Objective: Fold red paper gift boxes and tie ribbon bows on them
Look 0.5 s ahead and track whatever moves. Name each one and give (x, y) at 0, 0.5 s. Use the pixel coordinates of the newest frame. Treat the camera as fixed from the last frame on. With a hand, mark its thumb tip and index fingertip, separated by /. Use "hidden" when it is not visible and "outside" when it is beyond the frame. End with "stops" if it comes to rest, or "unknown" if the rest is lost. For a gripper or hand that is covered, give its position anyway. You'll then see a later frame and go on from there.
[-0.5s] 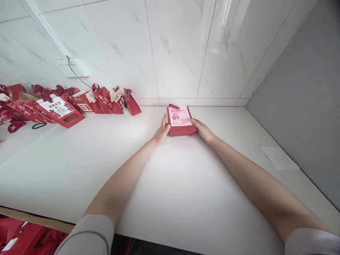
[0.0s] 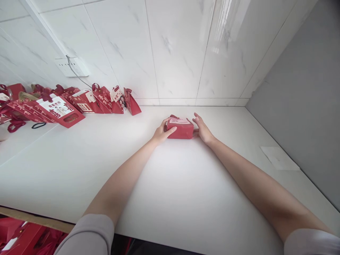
right hand: (194, 120)/(194, 114) (184, 129)/(186, 121)

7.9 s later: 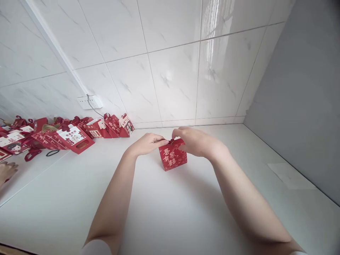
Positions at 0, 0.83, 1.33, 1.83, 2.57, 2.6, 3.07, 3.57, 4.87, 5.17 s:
red floral gift box with Chinese characters: (173, 154) (175, 156) (175, 157) (175, 156) (180, 137) (179, 136) (181, 142) (182, 145) (180, 142) (180, 142)
left hand: (170, 144)/(167, 147) (172, 143)/(173, 146) (173, 146)/(176, 147) (172, 145)/(174, 141) (171, 142)/(171, 145) (171, 142)/(172, 145) (170, 138)/(173, 149) (171, 140)/(174, 142) (172, 154)/(176, 149) (172, 151)/(176, 150)
right hand: (184, 143)/(177, 141) (183, 142)/(181, 146) (181, 145)/(181, 149) (184, 142)/(182, 146) (189, 145)/(191, 148) (189, 145)/(191, 148) (189, 152)/(187, 145) (187, 152)/(184, 144) (191, 152)/(187, 152) (191, 153)/(187, 153)

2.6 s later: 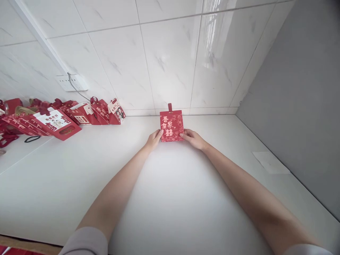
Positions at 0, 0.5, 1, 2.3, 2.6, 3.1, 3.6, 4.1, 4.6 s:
red floral gift box with Chinese characters: (172, 126) (173, 132) (174, 135) (172, 131) stops
left hand: (163, 131)/(164, 135) (163, 127)/(165, 139) (163, 130)/(166, 132) (163, 143)/(168, 139) (164, 140)/(168, 139) (165, 142)/(169, 141) (165, 141)/(169, 138) stops
right hand: (181, 135)/(183, 138) (180, 142)/(179, 135) (179, 142)/(176, 134) (183, 142)/(179, 142) (183, 142)/(179, 142) (184, 141)/(177, 138) stops

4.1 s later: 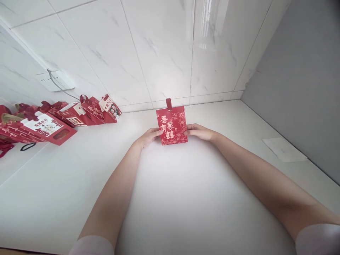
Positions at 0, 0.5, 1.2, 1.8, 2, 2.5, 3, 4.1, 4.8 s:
left hand: (164, 132)/(168, 130) (164, 134)/(169, 130) (162, 124)/(167, 127) (163, 127)/(167, 128) (168, 131)/(170, 128) (167, 126)/(171, 127) (177, 137)/(164, 115) (167, 130)/(171, 119) (167, 129)/(171, 120)
right hand: (184, 133)/(177, 132) (184, 133)/(177, 132) (184, 125)/(178, 131) (184, 126)/(178, 131) (182, 124)/(179, 125) (184, 121)/(177, 120) (178, 134)/(174, 127) (182, 128)/(175, 118) (182, 128)/(175, 118)

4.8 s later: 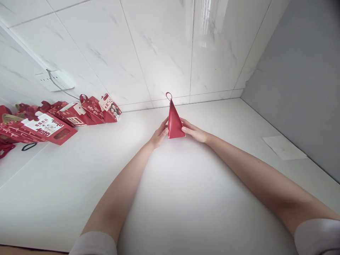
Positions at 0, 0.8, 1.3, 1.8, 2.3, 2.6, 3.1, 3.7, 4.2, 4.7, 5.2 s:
left hand: (168, 128)/(171, 119) (168, 128)/(172, 120) (162, 126)/(165, 126) (158, 122)/(160, 123) (164, 124)/(167, 123) (163, 122)/(168, 122) (164, 124)/(170, 126) stops
right hand: (182, 127)/(175, 117) (181, 128)/(176, 117) (184, 123)/(186, 124) (181, 128)/(181, 132) (185, 122)/(186, 127) (184, 121)/(183, 128) stops

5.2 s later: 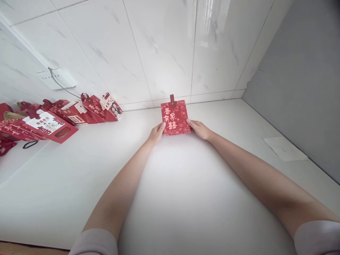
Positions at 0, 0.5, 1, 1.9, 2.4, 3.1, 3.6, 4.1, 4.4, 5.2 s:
red floral gift box with Chinese characters: (176, 118) (176, 118) (180, 124) (177, 124) (177, 124) (168, 128) (177, 131) (178, 132) (179, 133) (182, 137)
right hand: (187, 120)/(182, 127) (187, 119)/(181, 126) (189, 116)/(187, 128) (185, 126)/(187, 129) (185, 125)/(190, 131) (187, 133)/(185, 133) (189, 118)/(178, 107) (195, 122)/(189, 118) (195, 125)/(193, 120) (191, 136)/(192, 132)

